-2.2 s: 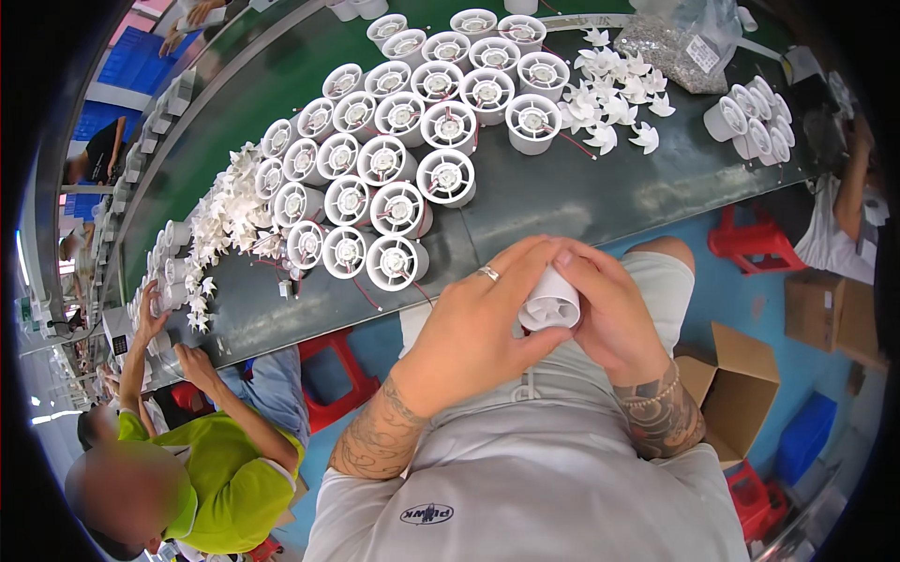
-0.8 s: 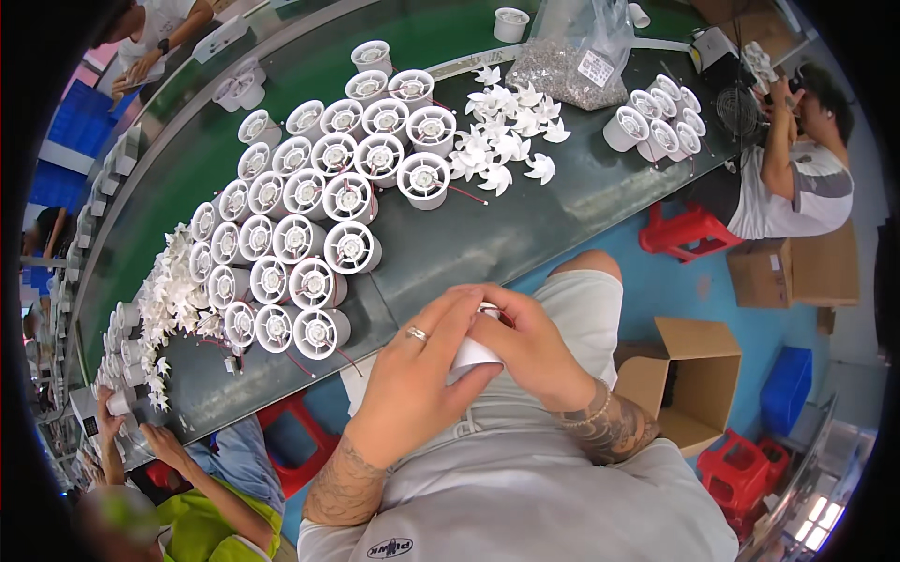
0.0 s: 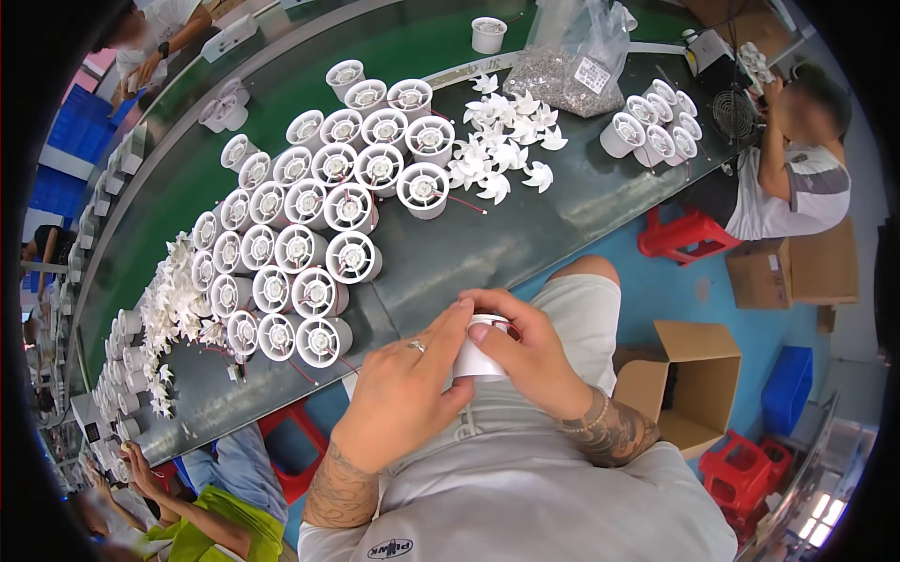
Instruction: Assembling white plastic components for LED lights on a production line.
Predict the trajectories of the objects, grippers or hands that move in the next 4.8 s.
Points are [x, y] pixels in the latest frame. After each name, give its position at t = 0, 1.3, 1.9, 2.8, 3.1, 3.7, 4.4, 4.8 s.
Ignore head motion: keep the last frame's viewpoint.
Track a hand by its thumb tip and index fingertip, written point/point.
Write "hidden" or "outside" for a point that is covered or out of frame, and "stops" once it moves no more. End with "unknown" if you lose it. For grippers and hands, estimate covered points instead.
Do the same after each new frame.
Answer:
white cylindrical plastic housing: [481, 347] hidden hidden [634, 160] stops
white cylindrical plastic housing: [488, 35] [488, 35] [468, 60] [611, 185] [567, 240] [556, 215] [574, 198] [571, 201]
white cylindrical plastic housing: [239, 152] [239, 152] [226, 200] [219, 209] stops
white cylindrical plastic housing: [346, 80] [346, 80] [346, 80] [346, 80] [230, 116] [143, 222] [274, 376] [274, 376]
left hand: [464, 378]/[464, 309] [207, 238]/[189, 206] [234, 197]/[233, 181] [263, 145]/[255, 141] [295, 121]/[290, 119] [206, 188]/[202, 174] [214, 389]/[201, 382] [190, 364]/[179, 362]
right hand: [477, 329]/[462, 300] [574, 114]/[576, 87] [465, 61]/[449, 38] [586, 194]/[628, 153] [560, 254]/[585, 217] [551, 229]/[576, 200] [562, 215]/[586, 189] [562, 216]/[588, 191]

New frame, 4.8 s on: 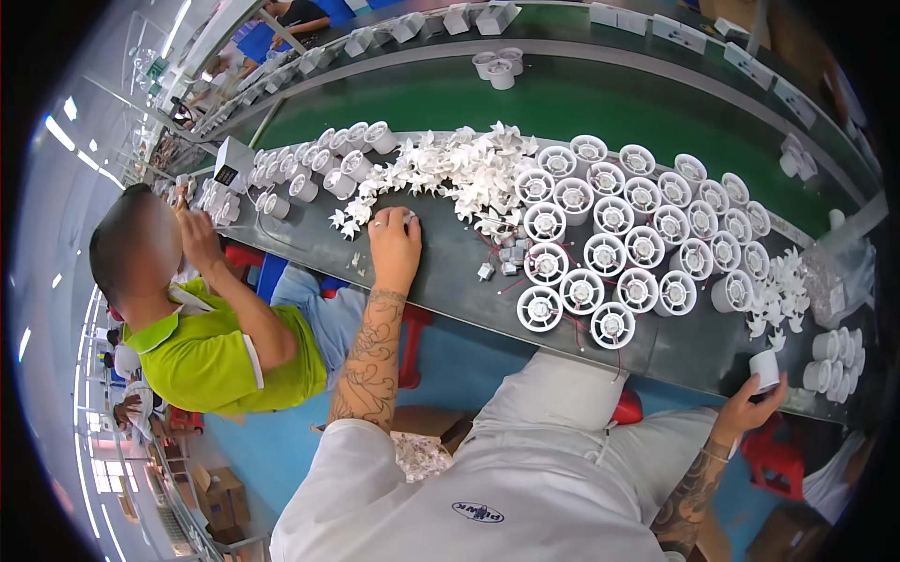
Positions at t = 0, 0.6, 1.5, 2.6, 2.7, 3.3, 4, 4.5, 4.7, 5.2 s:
white cylindrical plastic housing: [765, 370] [761, 378] [758, 370] [759, 340] [759, 340] [761, 340] [717, 390] [717, 395] [718, 397] [705, 412]
small white plastic fan blade: [408, 219] [455, 236] [588, 289] [655, 364] [654, 365] [661, 364] [701, 415] [689, 417] [689, 420] hidden
left hand: [414, 219]/[405, 208] [380, 248]/[377, 241] [592, 283]/[598, 262] [658, 363]/[661, 355] [657, 364]/[660, 355] [660, 367]/[664, 356] [687, 413]/[704, 400] [688, 418]/[680, 412] [687, 421]/[686, 402] [666, 444]/[716, 364]
right hand: [762, 375]/[785, 373] [742, 377]/[767, 365] [733, 365]/[754, 370] [741, 350]/[756, 338] [741, 349]/[756, 337] [739, 346]/[757, 335] [750, 382]/[735, 371] [754, 388]/[738, 381] [752, 388]/[740, 382] [740, 399]/[730, 383]

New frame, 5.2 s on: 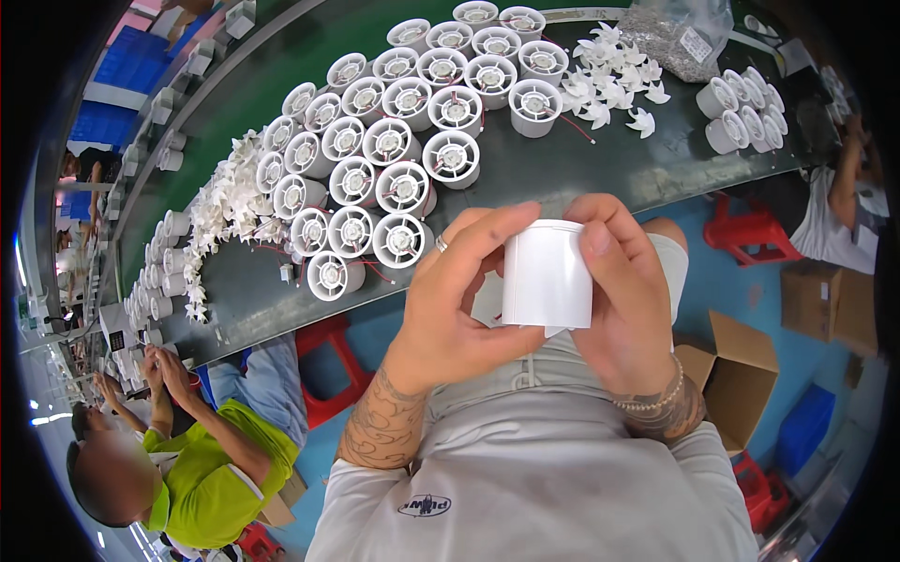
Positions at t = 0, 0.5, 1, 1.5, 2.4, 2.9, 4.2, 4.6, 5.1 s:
white cylindrical plastic housing: [547, 274] [551, 271] [552, 255] [548, 260] hidden hidden hidden hidden hidden
white cylindrical plastic housing: outside outside outside outside outside outside [618, 155] stops
left hand: [543, 330]/[526, 205] [561, 323]/[537, 202] [556, 300]/[539, 193] [527, 294]/[532, 202] [269, 285]/[261, 277] [242, 257]/[230, 250] [224, 264]/[212, 257] [225, 265]/[197, 268] [230, 266]/[223, 257]
right hand: [590, 227]/[568, 214] [596, 221]/[573, 213] [598, 202]/[560, 200] [582, 218]/[570, 211] outside outside [597, 180]/[621, 156] [597, 180]/[617, 159] [595, 180]/[610, 164]

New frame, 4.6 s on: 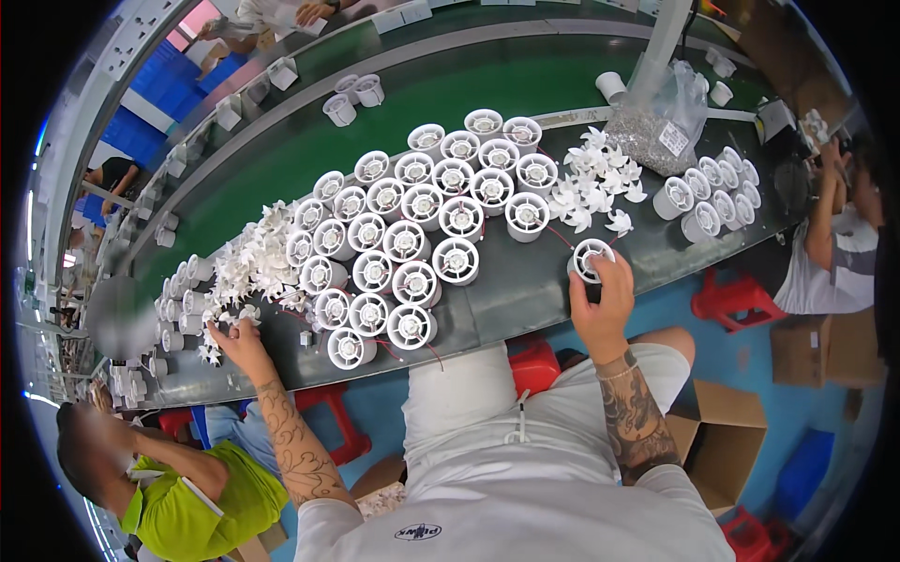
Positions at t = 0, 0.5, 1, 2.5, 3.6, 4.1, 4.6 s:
white cylindrical plastic housing: [591, 261] [591, 262] [583, 263] [565, 264] [559, 304] [559, 329] [563, 320]
small white plastic fan blade: hidden [244, 309] [246, 349] [543, 311] [550, 329] hidden hidden
left hand: [244, 319]/[216, 315] [248, 320]/[241, 310] [243, 346]/[243, 339] [523, 317]/[527, 298] [546, 332]/[533, 303] [543, 355]/[551, 284] [543, 343]/[556, 283]
right hand: [578, 275]/[595, 257] [577, 275]/[588, 262] [569, 285]/[577, 265] [598, 249]/[582, 245] [593, 288]/[585, 276] [583, 312]/[583, 295] [587, 299]/[584, 283]

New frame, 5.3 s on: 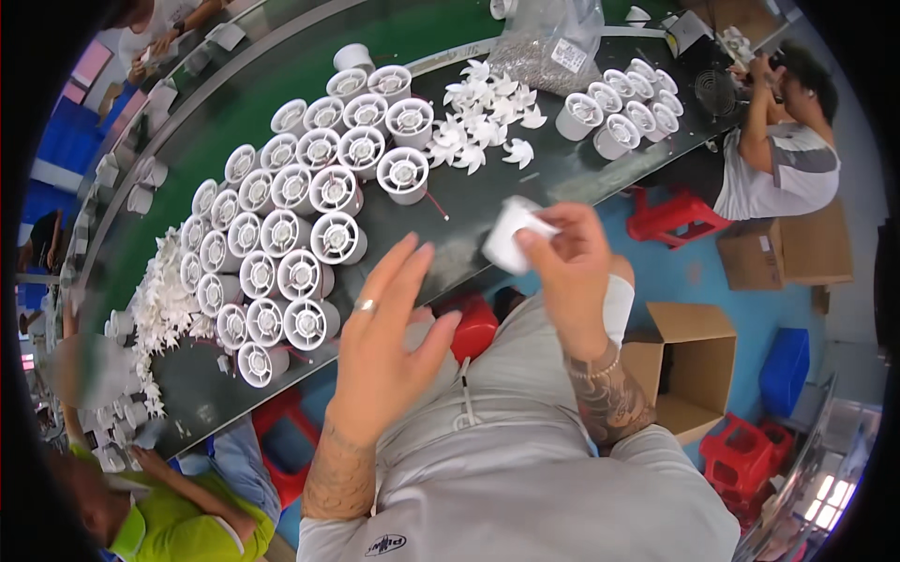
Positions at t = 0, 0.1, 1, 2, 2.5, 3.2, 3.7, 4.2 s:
white cylindrical plastic housing: [516, 235] [569, 190] hidden [576, 126] stops
white cylindrical plastic housing: [353, 60] [353, 60] [313, 70] [491, 220] [472, 229] [469, 293] [466, 298] [464, 322]
small white plastic fan blade: hidden hidden hidden [177, 353] [267, 306] [477, 332] [465, 339] hidden
left hand: [445, 323]/[430, 245] [421, 332]/[406, 261] [223, 362]/[217, 356] [185, 350]/[176, 352] [270, 309]/[270, 294] [456, 342]/[450, 324] [454, 347]/[433, 322] [446, 355]/[446, 281]
right hand: [519, 231]/[528, 217] [557, 203]/[574, 197] [337, 71]/[339, 60] [488, 250]/[492, 230] [461, 254]/[476, 224] [510, 273]/[497, 236] [505, 284]/[492, 244] [494, 318]/[494, 282]

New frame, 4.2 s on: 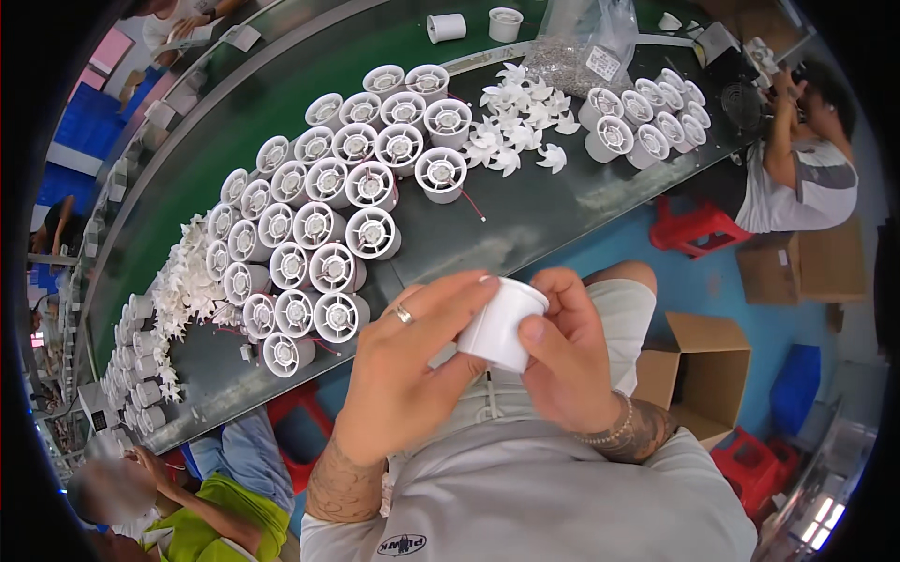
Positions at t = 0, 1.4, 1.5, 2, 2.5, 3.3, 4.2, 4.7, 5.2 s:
white cylindrical plastic housing: [502, 325] hidden hidden hidden [612, 174] stops
white cylindrical plastic housing: [446, 28] [378, 44] [381, 44] [473, 37] [497, 214] [489, 211] [472, 278] [473, 301] [485, 307]
small white plastic fan blade: hidden hidden hidden hidden [197, 391] [217, 324] [475, 313] hidden hidden
left hand: [480, 356]/[486, 285] [239, 391]/[235, 381] [237, 389]/[234, 381] [192, 379]/[174, 382] [205, 387]/[192, 387] [215, 331]/[211, 315] [463, 321]/[452, 308] [459, 329]/[430, 322] [477, 341]/[462, 290]
right hand: [531, 322]/[530, 288] [423, 43]/[385, 30] [423, 45]/[387, 39] [505, 33]/[497, 11] [529, 232]/[523, 206] [494, 230]/[493, 207] [512, 263]/[493, 232] [507, 302]/[497, 253] [512, 293]/[495, 269]

